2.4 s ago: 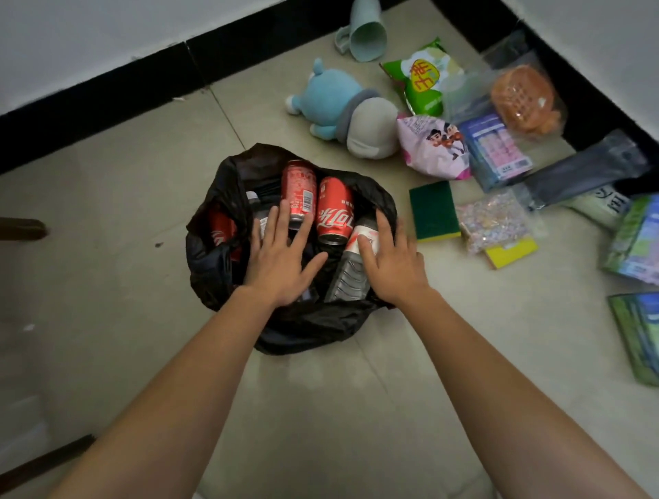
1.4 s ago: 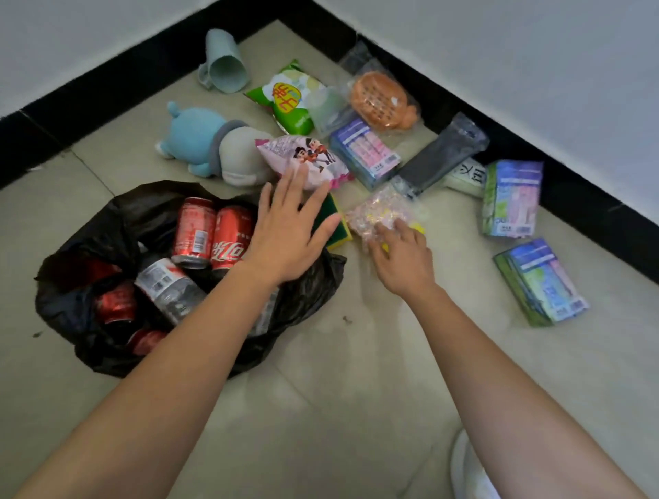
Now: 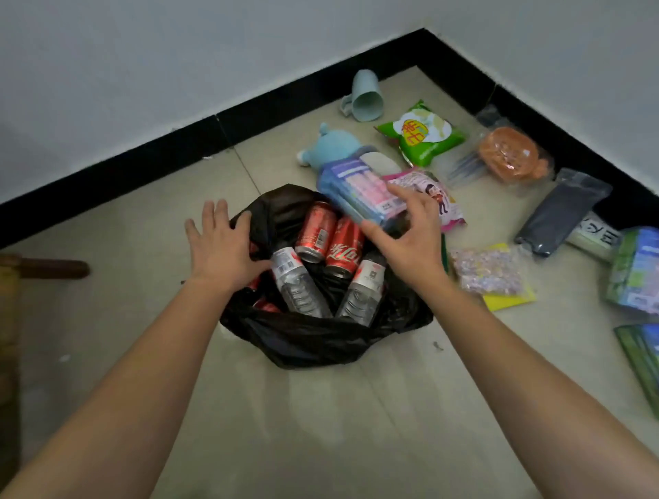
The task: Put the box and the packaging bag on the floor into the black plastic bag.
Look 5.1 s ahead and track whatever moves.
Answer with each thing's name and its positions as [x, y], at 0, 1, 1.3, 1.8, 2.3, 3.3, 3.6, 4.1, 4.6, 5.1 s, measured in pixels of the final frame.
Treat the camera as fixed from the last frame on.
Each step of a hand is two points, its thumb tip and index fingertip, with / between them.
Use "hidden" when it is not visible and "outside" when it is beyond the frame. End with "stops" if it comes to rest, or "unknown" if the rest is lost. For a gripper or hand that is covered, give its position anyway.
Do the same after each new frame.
blue and pink box: [362, 192] [285, 223] stops
blue and pink box: [636, 270] [636, 270] [636, 270] [636, 270] [651, 262] [496, 346] [511, 269] [309, 254] [293, 274] [315, 277]
blue and green box: [643, 360] [643, 360] [643, 360] outside [658, 344] [571, 330] [570, 290] [413, 219] [340, 263] [344, 256]
left hand: [271, 262]/[244, 213] [297, 205]/[267, 167] [431, 246]/[413, 201] [550, 305]/[538, 263] outside/[642, 245] [500, 377]/[477, 312] [535, 307]/[479, 243] [330, 264]/[279, 236] [293, 262]/[273, 266] [283, 235]/[259, 212]
right hand: [366, 226]/[388, 191] [337, 257]/[361, 204] [508, 286]/[558, 258] [648, 354]/outside [637, 352]/outside [546, 344]/[605, 322] [560, 287]/[601, 283] [408, 217]/[433, 205] [334, 273]/[352, 242] [377, 257]/[401, 225]

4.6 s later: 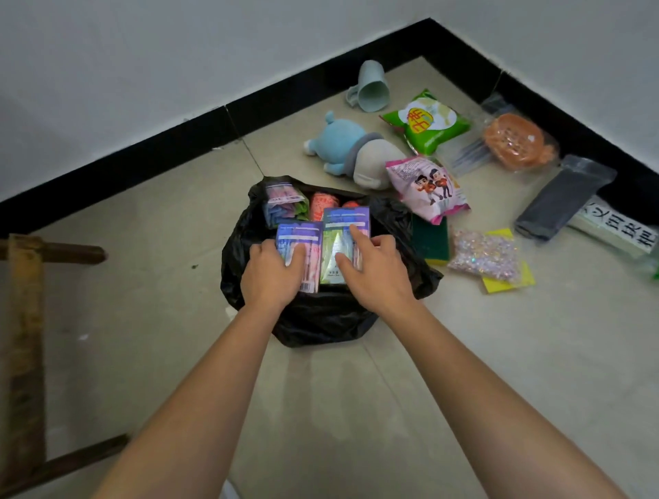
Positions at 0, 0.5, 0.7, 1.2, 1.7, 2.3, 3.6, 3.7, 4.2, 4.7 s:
black plastic bag: [324, 273] [324, 273] [320, 266] [322, 268] [340, 228] [355, 232] [355, 232] [355, 232] [363, 236] [323, 244]
blue and pink box: [299, 255] [316, 253] stops
clear bag of beads: [486, 255] [486, 255] [486, 255] [486, 255] [486, 255] [486, 255] [577, 280] [579, 281] [557, 283] [542, 287]
green and yellow sponge: [431, 240] [431, 240] [431, 240] [431, 240] [431, 240] [431, 240] [431, 240] [431, 240] [444, 249] [456, 257]
left hand: [299, 244]/[279, 248] [289, 217]/[266, 195] [281, 212]/[259, 191] [266, 198]/[258, 199] [279, 99]/[284, 93] [520, 197]/[515, 165] [541, 319]/[544, 271] [557, 296]/[555, 250] [572, 252]/[552, 207] [475, 290]/[462, 248]
right hand: [338, 252]/[356, 224] [381, 239]/[404, 208] [395, 231]/[397, 228] [393, 183]/[395, 181] [434, 121]/[424, 142] [517, 241]/[522, 236] [584, 274]/[603, 283] [583, 276]/[601, 285] [572, 276]/[582, 286] [557, 282]/[573, 292]

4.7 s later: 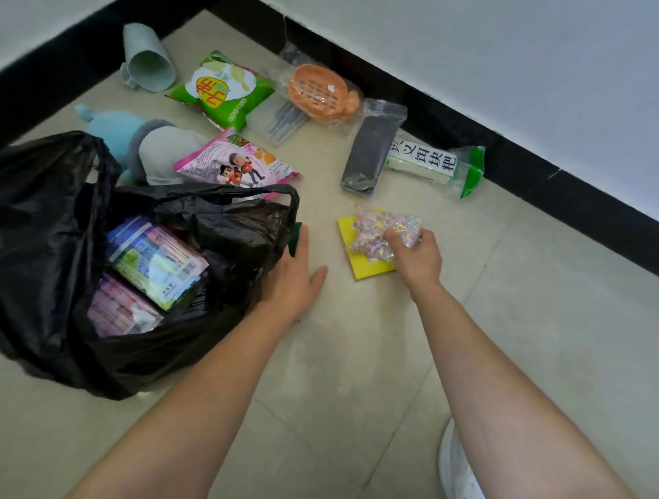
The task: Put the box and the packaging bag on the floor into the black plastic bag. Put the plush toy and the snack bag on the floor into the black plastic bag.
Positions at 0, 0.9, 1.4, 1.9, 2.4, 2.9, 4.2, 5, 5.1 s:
black plastic bag: [134, 273] [134, 273] [134, 273] [134, 273] [128, 287] stops
clear bag of beads: [385, 235] [276, 110] [156, 234] [73, 233] stops
green and yellow sponge: [295, 238] [163, 213] [25, 268] [7, 312] stops
blue and grey plush toy: [142, 147] [142, 147] [142, 147] [142, 147] [142, 147] [142, 147] [105, 94] outside outside
pink snack bag: [235, 166] [235, 166] [235, 166] [235, 166] [235, 166] [218, 162] [263, 158] [185, 190] [185, 190]
left hand: [321, 264]/[297, 226] [168, 230]/[123, 196] [42, 274]/outside outside [8, 205]/[17, 249] [189, 204]/[179, 174] [131, 134]/[118, 77] [2, 238]/outside outside
right hand: [388, 230]/[406, 232] [276, 112]/[290, 109] [141, 225]/[158, 211] [53, 259]/[81, 266] [170, 172]/[176, 166] [220, 180]/[234, 137] [250, 187]/[279, 145] [60, 109]/[50, 110] [77, 111]/[61, 97]

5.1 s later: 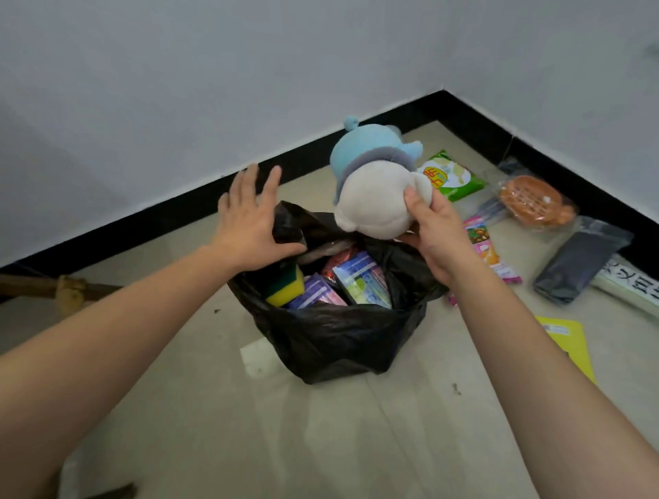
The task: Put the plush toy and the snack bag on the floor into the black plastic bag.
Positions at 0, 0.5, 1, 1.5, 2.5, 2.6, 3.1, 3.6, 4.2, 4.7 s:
black plastic bag: [335, 303] [329, 309] [327, 306] [316, 291] [346, 280] [346, 280] [346, 280] [343, 276] [336, 286] [330, 286]
blue and grey plush toy: [376, 177] [336, 249] [300, 240] [275, 247] [312, 250] [313, 251] [316, 241] stops
pink snack bag: [484, 252] [484, 252] [484, 252] [484, 252] [484, 252] [484, 252] [470, 250] [525, 192] [360, 215] [343, 213]
left hand: [301, 245]/[273, 166] [247, 234]/[246, 243] [265, 181]/[262, 203] [237, 183]/[233, 202] [343, 233]/[319, 225] [348, 234]/[321, 224] [414, 280]/[408, 246] [373, 220]/[379, 158] [315, 176]/[318, 172] [328, 176]/[333, 173]
right hand: [407, 188]/[398, 178] [394, 247]/[378, 248] [316, 236]/[334, 222] [287, 248]/[298, 239] [407, 202]/[412, 209] [446, 206]/[444, 223] [452, 296]/[489, 265] [509, 228]/[546, 210] [382, 243]/[371, 214] [364, 218]/[363, 192]

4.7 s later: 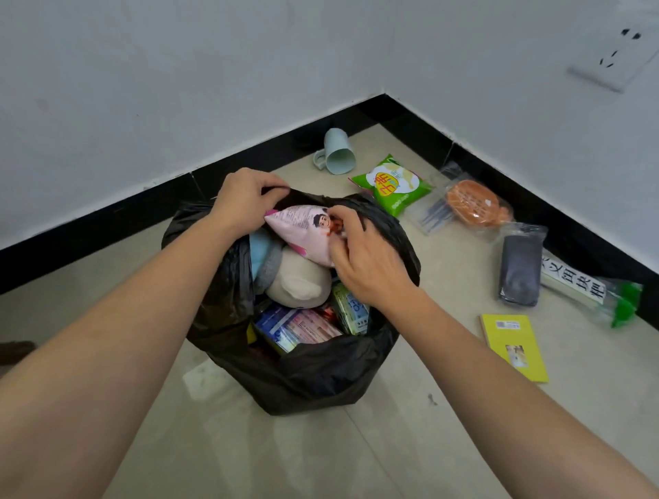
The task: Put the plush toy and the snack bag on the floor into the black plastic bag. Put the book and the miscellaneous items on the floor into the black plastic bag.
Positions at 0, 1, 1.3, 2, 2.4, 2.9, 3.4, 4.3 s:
black plastic bag: [293, 309] [275, 294] stops
small yellow book: [514, 348] [514, 348] [514, 348] [505, 336] [479, 334] [432, 332] [493, 293] [356, 356]
dark grey wrapped packet: [521, 265] [521, 265] [521, 265] [521, 265] [521, 265] [506, 277] [516, 277] [425, 245]
white and green food packet: [584, 288] [584, 288] [584, 288] [581, 282] [557, 298] [564, 303] stops
left hand: [285, 189]/[289, 184] [416, 192]/[398, 159] [511, 291]/[503, 254] [497, 360]/[487, 329] [495, 364]/[465, 311] [458, 370]/[439, 315] [511, 335]/[482, 267] [374, 394]/[357, 321]
right hand: [333, 237]/[329, 208] [503, 268]/[503, 249] [550, 322]/[568, 301] [545, 298]/[572, 271] [542, 314]/[569, 297] [477, 303]/[497, 278] [503, 287]/[516, 275] [427, 273]/[424, 242]

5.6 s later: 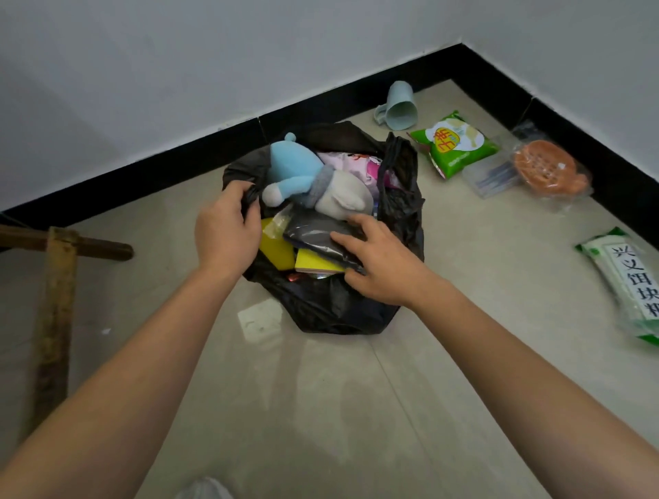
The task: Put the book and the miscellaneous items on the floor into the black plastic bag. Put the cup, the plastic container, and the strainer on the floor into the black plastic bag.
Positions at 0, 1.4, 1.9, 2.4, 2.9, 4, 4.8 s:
pale blue cup: [398, 106] [398, 106] [398, 106] [404, 97] [436, 79] [408, 186] [389, 187]
clear plastic container: [491, 176] [491, 176] [491, 176] [498, 160] [503, 152] [531, 203] [531, 203]
left hand: [255, 196]/[253, 186] [446, 165]/[439, 133] [418, 140]/[409, 109] [418, 104]/[402, 86] [441, 97]/[429, 70] [409, 220]/[404, 168] [399, 220]/[399, 174]
right hand: [346, 270]/[336, 231] [484, 235]/[497, 213] [451, 194]/[474, 170] [453, 194]/[478, 169] [452, 194]/[477, 171] [431, 217]/[434, 220] [482, 200]/[462, 222]

